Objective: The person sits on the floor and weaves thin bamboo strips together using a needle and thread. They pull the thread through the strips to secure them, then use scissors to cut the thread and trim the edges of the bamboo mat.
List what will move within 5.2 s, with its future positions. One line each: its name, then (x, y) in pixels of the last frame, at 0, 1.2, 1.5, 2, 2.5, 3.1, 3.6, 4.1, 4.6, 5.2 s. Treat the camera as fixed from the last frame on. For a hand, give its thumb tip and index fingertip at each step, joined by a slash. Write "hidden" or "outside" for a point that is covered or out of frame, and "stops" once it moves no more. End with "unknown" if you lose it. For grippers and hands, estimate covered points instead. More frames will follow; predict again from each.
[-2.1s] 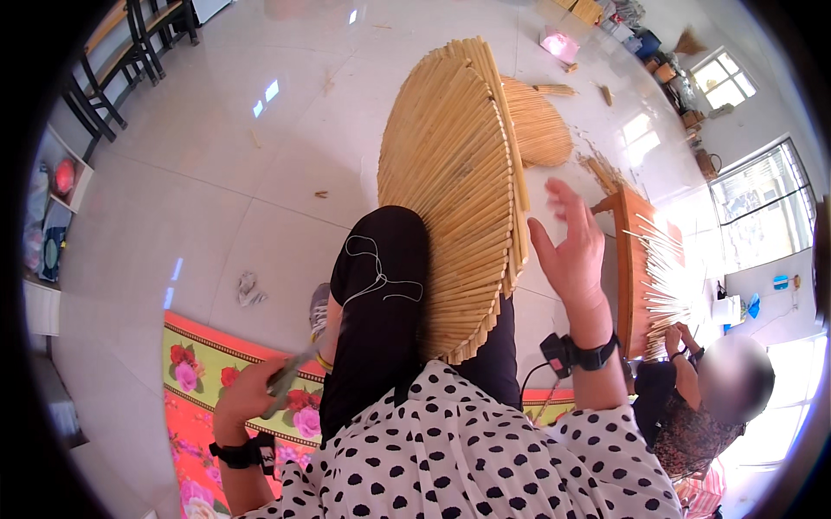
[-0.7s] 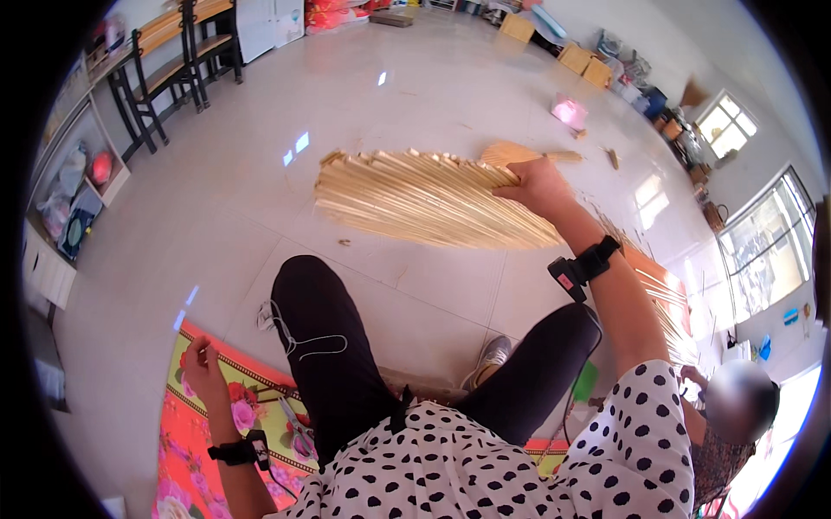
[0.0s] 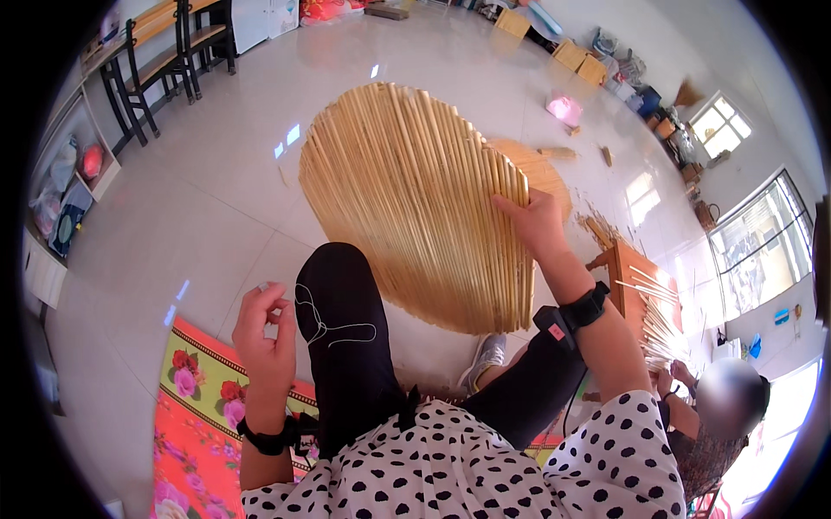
round bamboo strip mat: (418, 208) (441, 243) (440, 245) (431, 246) (445, 250) (448, 245) (448, 243) (446, 246) (445, 251) (447, 254)
needle with white thread: (321, 327) (321, 327) (321, 327) (321, 327) (321, 327) (321, 327) (321, 327) (281, 310) (402, 278) (396, 310)
left hand: (285, 307)/(282, 289) (449, 306)/(459, 266) (461, 304)/(470, 262) (372, 284)/(373, 254) (244, 401)/(243, 404) (296, 415)/(284, 417) (282, 334)/(274, 321) (305, 330)/(301, 332) (375, 242)/(377, 251) (308, 270)/(310, 273)
right hand: (497, 199)/(502, 199) (519, 257)/(513, 268) (517, 255)/(513, 246) (509, 235)/(521, 246) (550, 225)/(548, 226) (553, 226)/(551, 228) (542, 232)/(545, 237) (530, 232)/(533, 234) (509, 232)/(516, 237) (507, 233)/(519, 248)

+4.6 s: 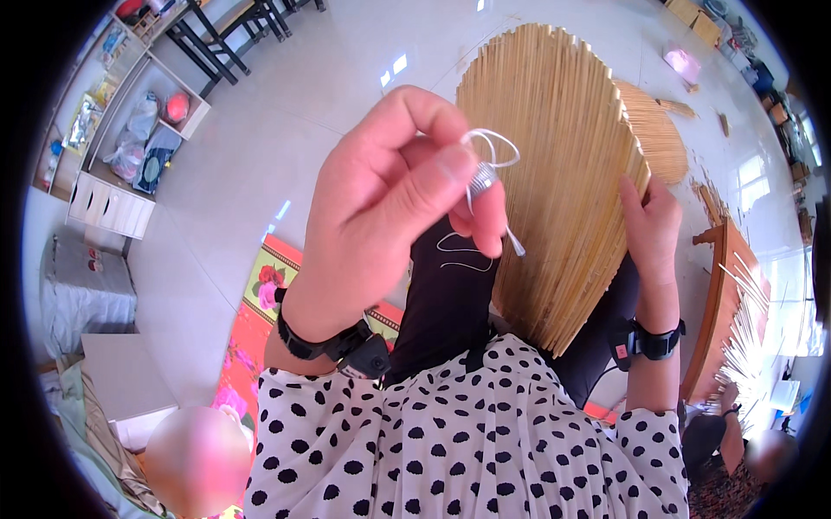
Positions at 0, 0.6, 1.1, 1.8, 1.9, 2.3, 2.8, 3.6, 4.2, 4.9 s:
round bamboo strip mat: (552, 184) (555, 188) (550, 185) (552, 173) (553, 171) (551, 169) (547, 168) (543, 165) (550, 172) (550, 171)
needle with white thread: (486, 195) (441, 231) (463, 237) (471, 231) (472, 233) stops
left hand: (457, 150)/(461, 163) (401, 189)/(403, 192) (460, 236)/(460, 233) (588, 204)/(585, 200) (594, 204)/(591, 200) (597, 207)/(594, 205) (601, 205)/(597, 202) (591, 181)/(587, 176) (595, 222)/(592, 215) (604, 225)/(602, 220)

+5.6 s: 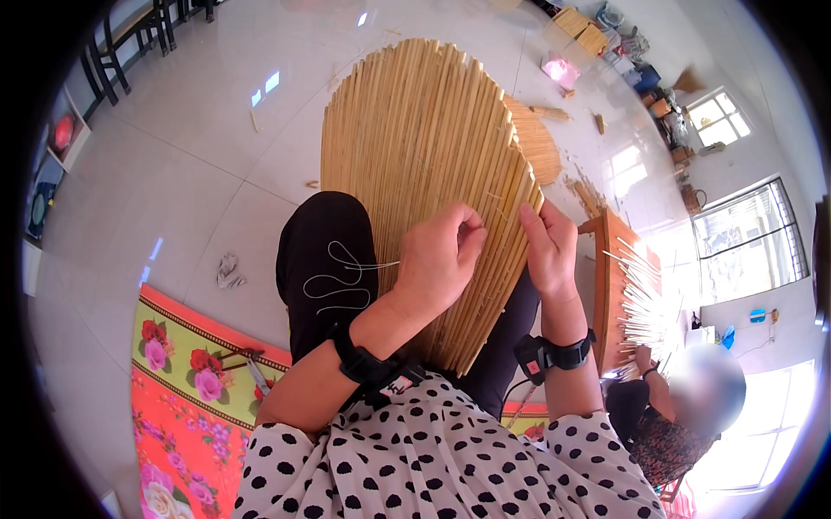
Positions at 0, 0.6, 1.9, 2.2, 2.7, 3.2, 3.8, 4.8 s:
needle with white thread: (349, 270) (354, 262) (352, 257) (332, 262) (282, 273) (313, 288) (335, 274) (360, 262)
left hand: (477, 231)/(471, 227) (485, 204)/(483, 203) (471, 202)/(466, 192) (440, 177)/(436, 165) (123, 268)/(125, 261) (258, 259)/(258, 252) (477, 201)/(483, 193) (461, 210)/(458, 207)
right hand: (524, 202)/(519, 214) (513, 205)/(511, 217) (513, 203)/(514, 221) (515, 200)/(513, 217) (509, 206)/(508, 204) (500, 228)/(502, 206) (495, 233)/(498, 207) (476, 254)/(486, 223)

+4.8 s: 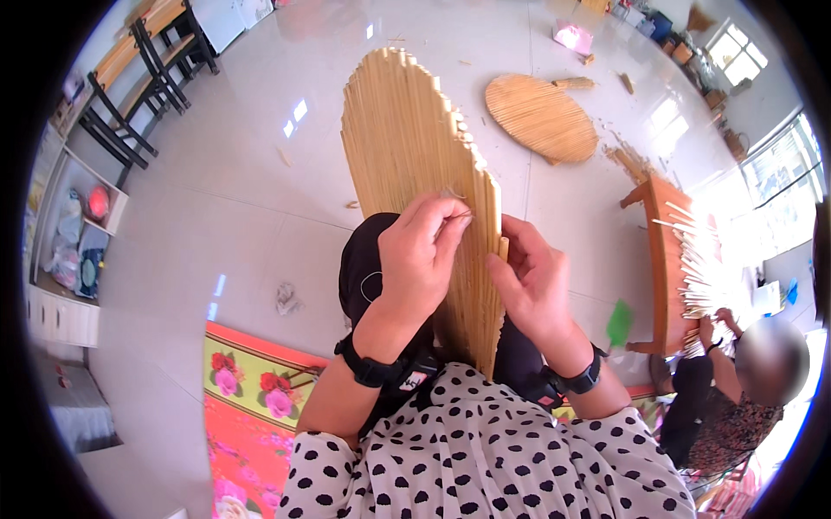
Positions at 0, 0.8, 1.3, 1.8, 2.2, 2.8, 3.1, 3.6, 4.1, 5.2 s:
round bamboo strip mat: (428, 201) (324, 263) (323, 262) (322, 266) (329, 256) (412, 211) (426, 203) (436, 201) stops
needle with white thread: (371, 284) hidden hidden hidden (335, 344) (340, 307) (344, 302) (409, 297) (369, 297) (381, 301)
left hand: (461, 217)/(456, 214) (300, 317)/(297, 311) (305, 314)/(296, 304) (292, 321)/(291, 313) (314, 305)/(314, 297) (447, 234)/(442, 228) (460, 227)/(458, 220) (405, 214)/(404, 207) (272, 329)/(274, 330) (385, 334)/(377, 331)
right hand: (487, 256)/(494, 222) (395, 380)/(361, 308) (405, 394)/(370, 310) (404, 409)/(366, 330) (424, 397)/(403, 327) (482, 237)/(496, 202) (480, 191)/(493, 172) (491, 185)/(503, 165) (535, 136)/(540, 96) (505, 139)/(482, 121)

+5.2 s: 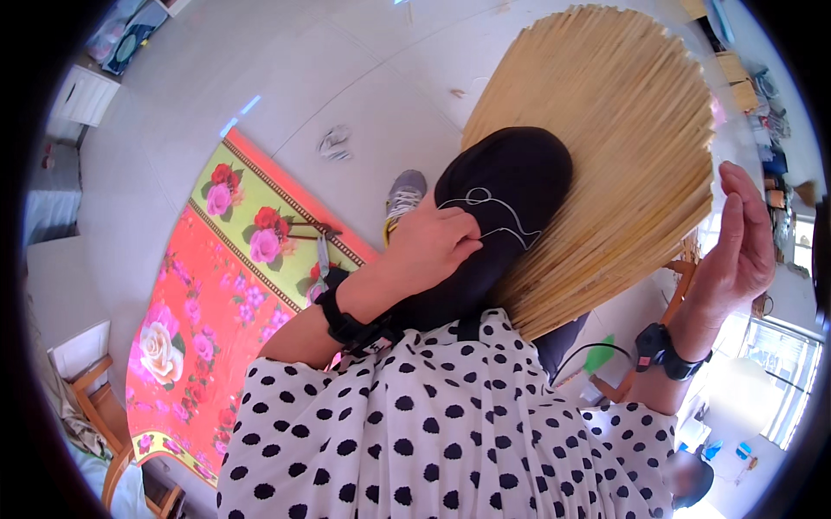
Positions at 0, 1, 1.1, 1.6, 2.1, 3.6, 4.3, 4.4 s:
scissors with grey-green handles: (323, 265) (323, 265) (323, 265) (330, 266) (293, 278) (615, 238) (603, 234) (598, 226)
left hand: (473, 243)/(469, 235) (321, 245)/(312, 237) (317, 268)/(310, 267) (337, 291)/(318, 281) (294, 276)/(291, 273) (561, 284)/(560, 257) (560, 279)/(556, 244) (557, 272)/(551, 234)
right hand: (737, 196)/(735, 170) (763, 189)/(761, 174) (753, 172)/(753, 148) (708, 183)/(715, 155) (673, 196)/(675, 189) (687, 190)/(691, 190) (717, 171)/(716, 166) (730, 171)/(728, 166)

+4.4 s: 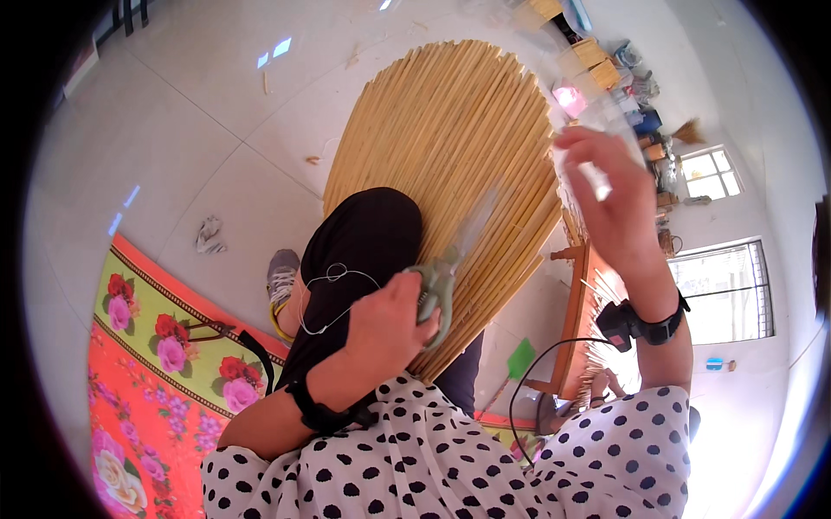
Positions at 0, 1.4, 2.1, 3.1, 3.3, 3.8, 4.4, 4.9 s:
needle with white thread: (338, 289) (338, 289) (420, 304) (461, 259) (458, 260) (435, 269) (435, 277) (450, 289)
left hand: (432, 313)/(414, 282) (272, 280)/(264, 254) (412, 301)/(412, 295) (459, 288)/(489, 239) (463, 280)/(495, 240) (436, 252)/(454, 245) (443, 280)/(439, 276) (447, 286)/(468, 283)
right hand: (575, 164)/(572, 160) (579, 220)/(589, 216) (449, 319)/(462, 296) (494, 274)/(487, 276) (487, 269)/(481, 266) (467, 282)/(464, 281) (453, 291)/(453, 291) (463, 299)/(460, 299)

